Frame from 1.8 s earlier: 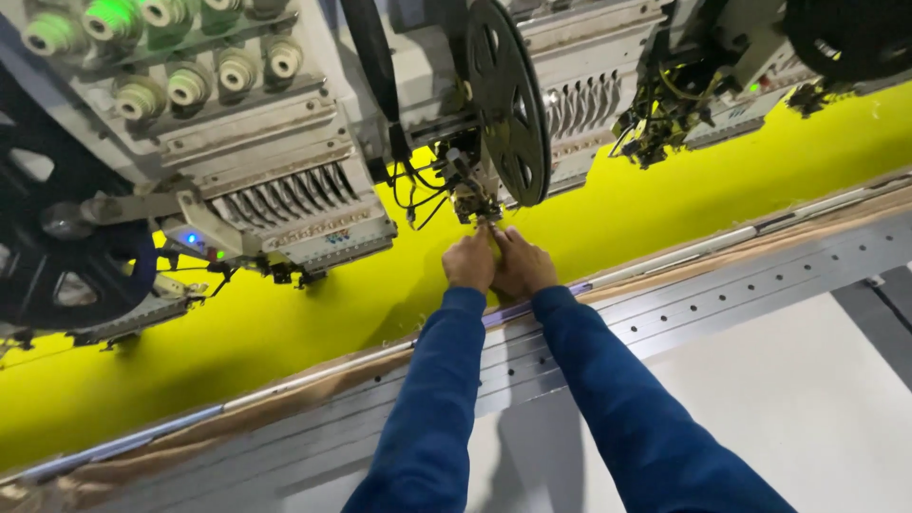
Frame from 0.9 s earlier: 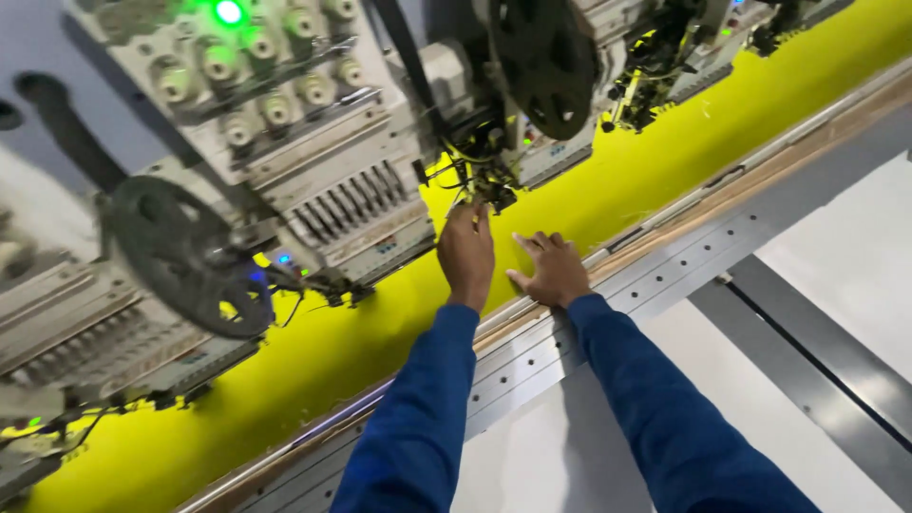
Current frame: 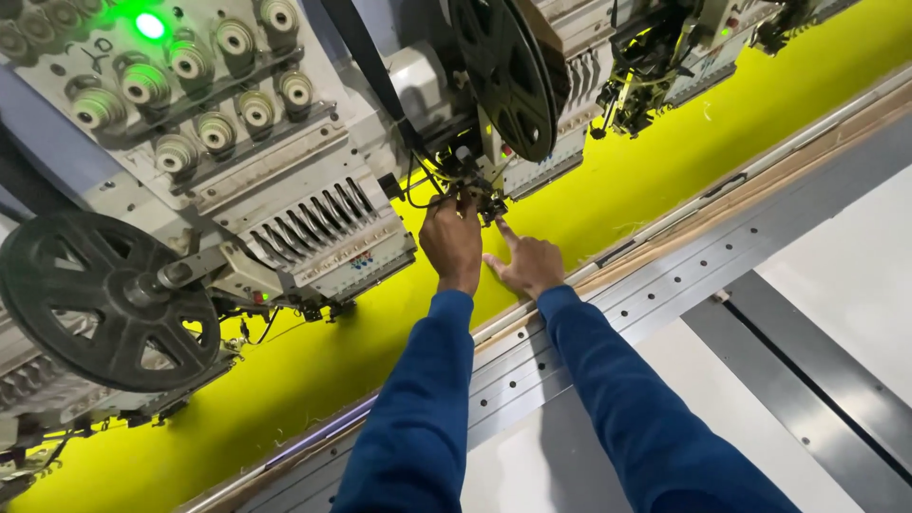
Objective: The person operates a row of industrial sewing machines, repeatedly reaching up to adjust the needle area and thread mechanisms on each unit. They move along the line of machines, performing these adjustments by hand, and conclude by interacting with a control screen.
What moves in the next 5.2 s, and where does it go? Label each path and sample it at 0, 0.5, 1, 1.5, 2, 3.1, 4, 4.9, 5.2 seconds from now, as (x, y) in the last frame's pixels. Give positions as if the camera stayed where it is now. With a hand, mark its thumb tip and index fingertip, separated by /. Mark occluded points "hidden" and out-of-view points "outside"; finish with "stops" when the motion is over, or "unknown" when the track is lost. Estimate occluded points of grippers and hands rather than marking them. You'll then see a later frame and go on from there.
left hand: (472, 197)/(463, 202) (508, 294)/(497, 270) (513, 298)/(500, 272) (509, 297)/(499, 274) (488, 302)/(481, 280) (611, 251)/(609, 227) (625, 107)/(621, 130) (617, 210)/(610, 197) (666, 275)/(658, 244)
right hand: (487, 258)/(496, 223) (490, 255)/(503, 226) (493, 255)/(504, 218) (491, 255)/(500, 225) (501, 269)/(504, 249) (614, 230)/(620, 203) (613, 191)/(612, 156) (615, 196)/(620, 164) (695, 260)/(712, 226)

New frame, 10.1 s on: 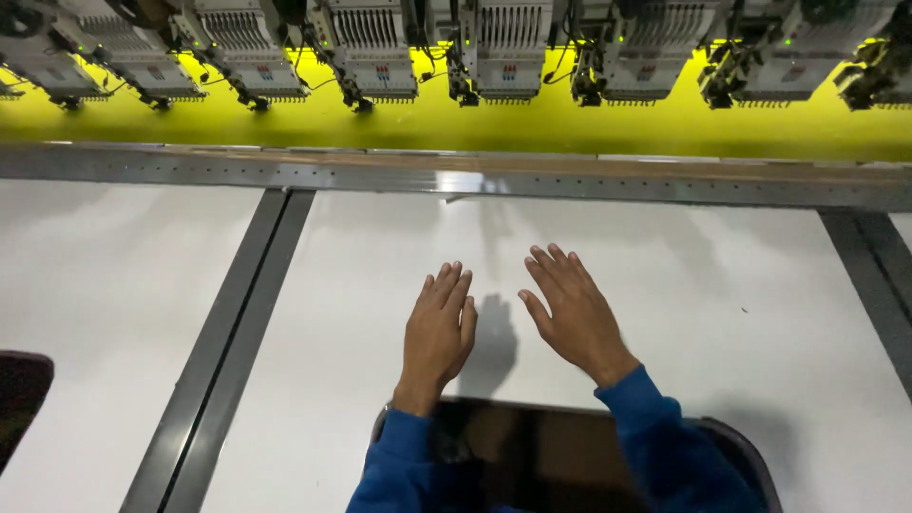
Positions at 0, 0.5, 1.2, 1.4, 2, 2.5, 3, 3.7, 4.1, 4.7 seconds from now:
left hand: (470, 298)/(470, 272) (442, 164)/(447, 155) (438, 75)/(439, 73) (439, 62)/(437, 62) (443, 59)/(440, 63) (444, 65)/(442, 62) (445, 101)/(444, 99) (469, 124)/(469, 119) (531, 138)/(534, 126) (576, 97)/(576, 90)
right hand: (519, 294)/(524, 261) (464, 176)/(472, 152) (456, 129)/(463, 112) (456, 123)/(462, 103) (455, 118)/(465, 103) (456, 118)/(465, 101) (457, 123)/(469, 109) (477, 136)/(488, 125) (542, 145)/(556, 139) (579, 127)/(586, 112)

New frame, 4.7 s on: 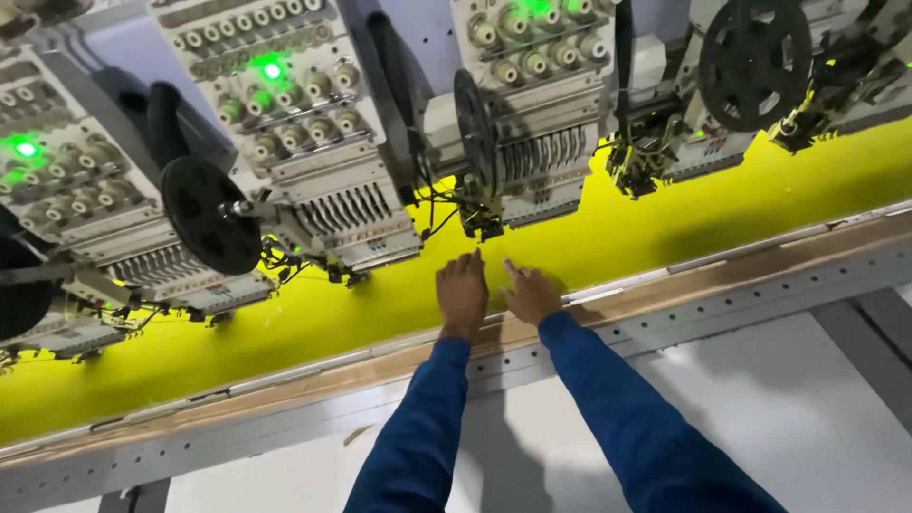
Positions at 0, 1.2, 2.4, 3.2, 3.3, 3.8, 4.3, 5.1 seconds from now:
left hand: (482, 265)/(479, 251) (464, 213)/(457, 210) (652, 262)/(648, 245) (652, 157)/(645, 152) (654, 157)/(644, 153) (669, 218)/(655, 186) (657, 239)/(651, 215) (783, 261)/(771, 235)
right hand: (500, 288)/(503, 260) (498, 262)/(503, 239) (663, 236)/(658, 216) (663, 221)/(663, 188) (663, 221)/(663, 189) (662, 216)/(663, 185) (672, 221)/(669, 212) (797, 236)/(797, 219)

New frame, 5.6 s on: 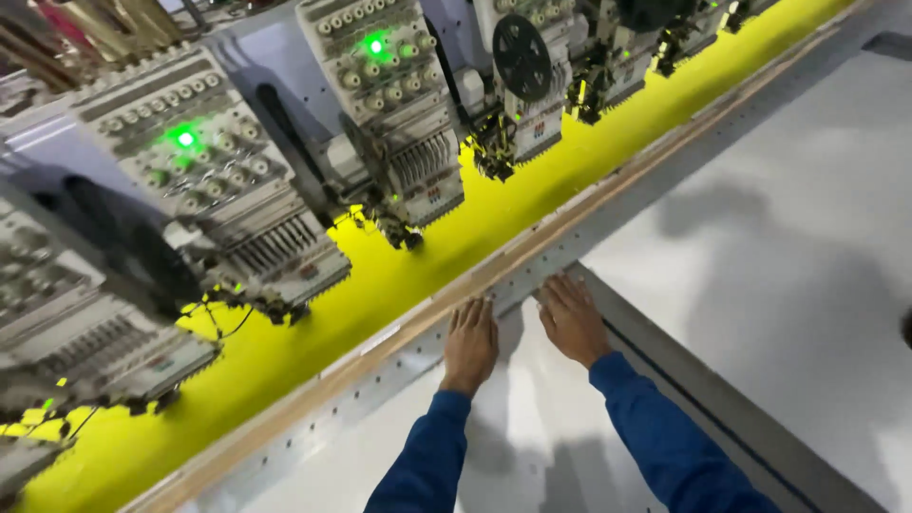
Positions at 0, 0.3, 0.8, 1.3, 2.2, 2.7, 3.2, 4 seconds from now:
left hand: (493, 322)/(490, 300) outside unknown
right hand: (538, 306)/(541, 289) outside unknown

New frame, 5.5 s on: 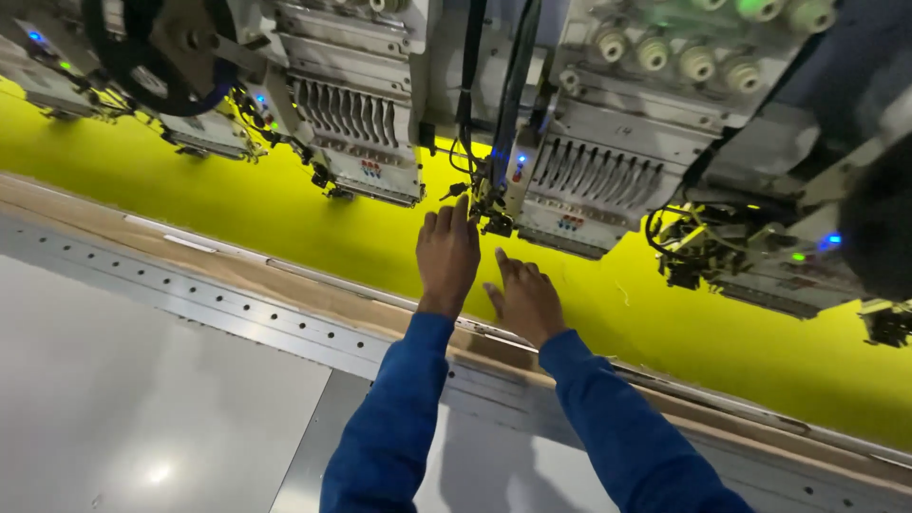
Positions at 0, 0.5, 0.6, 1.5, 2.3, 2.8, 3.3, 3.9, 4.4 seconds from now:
left hand: (473, 223)/(467, 200) (480, 200)/(477, 184) (479, 198)/(476, 185) (488, 268)/(496, 241) (563, 336)/(559, 316) (698, 301)/(692, 287) (722, 263)/(709, 252) (728, 270)/(724, 263) (686, 325)/(689, 301)
right hand: (486, 285)/(497, 251) (488, 274)/(500, 242) (487, 272)/(498, 241) (502, 286)/(502, 247) (592, 345)/(598, 320) (656, 366)/(671, 336) (668, 361)/(690, 321) (675, 363)/(707, 303) (681, 365)/(711, 300)

